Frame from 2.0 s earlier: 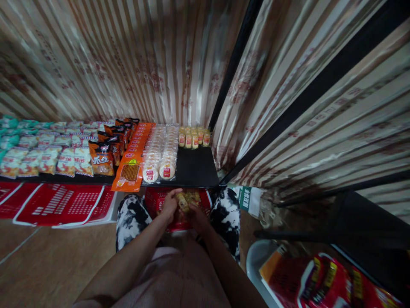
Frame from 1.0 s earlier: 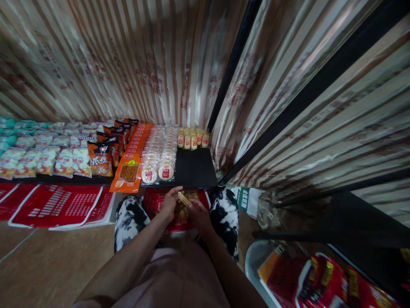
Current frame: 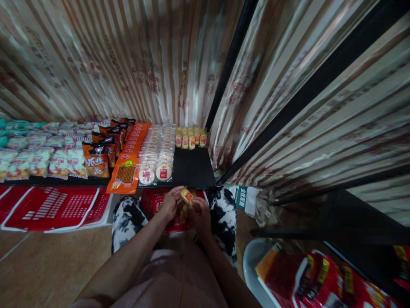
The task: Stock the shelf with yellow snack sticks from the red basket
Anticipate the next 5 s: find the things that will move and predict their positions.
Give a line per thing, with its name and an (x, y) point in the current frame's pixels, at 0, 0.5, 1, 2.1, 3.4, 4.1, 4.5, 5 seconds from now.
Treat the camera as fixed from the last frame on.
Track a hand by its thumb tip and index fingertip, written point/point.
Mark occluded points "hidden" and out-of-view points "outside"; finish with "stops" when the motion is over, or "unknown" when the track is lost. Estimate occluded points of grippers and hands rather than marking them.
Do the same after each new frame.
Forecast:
yellow snack stick packet: (188, 197) (187, 197) (186, 198) (190, 193) (197, 168) (200, 156) (202, 148) (202, 143)
left hand: (182, 197)/(183, 188) (181, 198)/(184, 188) (183, 195)/(182, 189) (189, 200)/(187, 190) (194, 174)/(195, 168) (196, 163)/(199, 156) (199, 156)/(201, 149) (199, 149)/(203, 145)
right hand: (192, 206)/(192, 202) (193, 207)/(191, 203) (194, 204)/(190, 201) (196, 195)/(199, 185) (200, 172)/(200, 164) (202, 164)/(203, 156) (202, 157)/(205, 148) (201, 152)/(204, 144)

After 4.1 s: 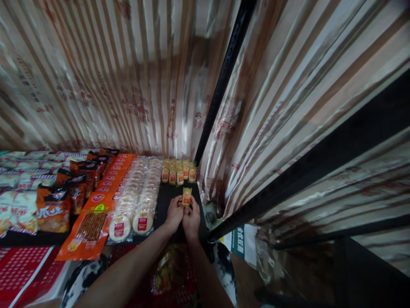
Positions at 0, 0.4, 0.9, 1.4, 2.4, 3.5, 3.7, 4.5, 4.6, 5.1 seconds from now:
yellow snack stick packet: (186, 198) (189, 187) (189, 180) (189, 177) stops
left hand: (182, 206)/(185, 197) (185, 198)/(189, 188) (186, 188)/(191, 182) (185, 187)/(186, 180) (183, 188)/(183, 180) (182, 187)/(182, 180) (182, 187)/(182, 180) (181, 188)/(182, 182) (182, 189)/(184, 183) (182, 197)/(185, 195)
right hand: (189, 208)/(190, 196) (190, 197)/(193, 186) (189, 190)/(192, 180) (189, 189)/(193, 178) (187, 184)/(188, 180) (184, 186)/(183, 179) (184, 187)/(182, 179) (185, 188)/(183, 180) (185, 188)/(183, 181) (183, 197)/(181, 189)

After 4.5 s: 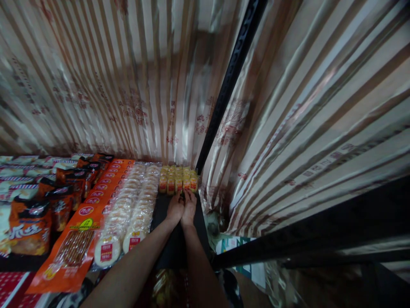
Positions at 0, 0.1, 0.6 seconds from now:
left hand: (181, 200)/(181, 192) (181, 201)/(183, 194) (181, 211)/(185, 208)
right hand: (185, 199)/(183, 190) (185, 200)/(183, 191) (182, 211)/(180, 201)

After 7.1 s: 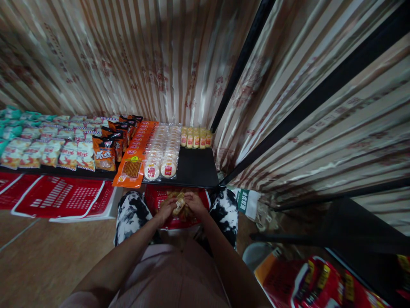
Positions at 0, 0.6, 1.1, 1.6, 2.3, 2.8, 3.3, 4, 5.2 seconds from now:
yellow snack stick packet: (179, 205) (178, 206) (178, 207) (180, 202) (182, 200) (184, 203) (186, 205) (188, 200) (194, 182)
left hand: (178, 204)/(180, 201) (176, 204)/(181, 198) (176, 201)/(182, 201) (175, 193)/(183, 205) (177, 193)/(184, 202) (177, 191)/(183, 204) (183, 203)/(183, 205) (187, 206)/(188, 205) (190, 187)/(192, 186)

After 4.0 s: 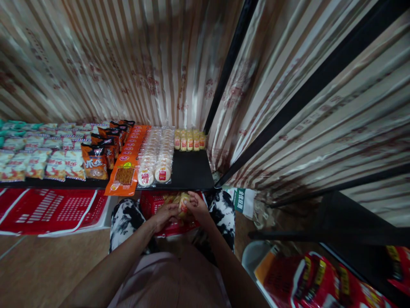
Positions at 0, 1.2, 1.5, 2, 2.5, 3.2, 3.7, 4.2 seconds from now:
yellow snack stick packet: (184, 204) (189, 186) (192, 179) (196, 171) (198, 167) (200, 158) (202, 152) (204, 146)
left hand: (183, 211)/(183, 210) (185, 191)/(187, 189) (189, 184)/(190, 183) (193, 175)/(194, 174) (194, 170)/(195, 170) (196, 162)/(199, 160) (200, 157)/(201, 155) (202, 153)/(203, 152)
right hand: (184, 201)/(187, 193) (192, 188)/(191, 183) (195, 183)/(195, 176) (198, 176)/(200, 172) (201, 173)/(201, 167) (202, 167)/(203, 157) unknown

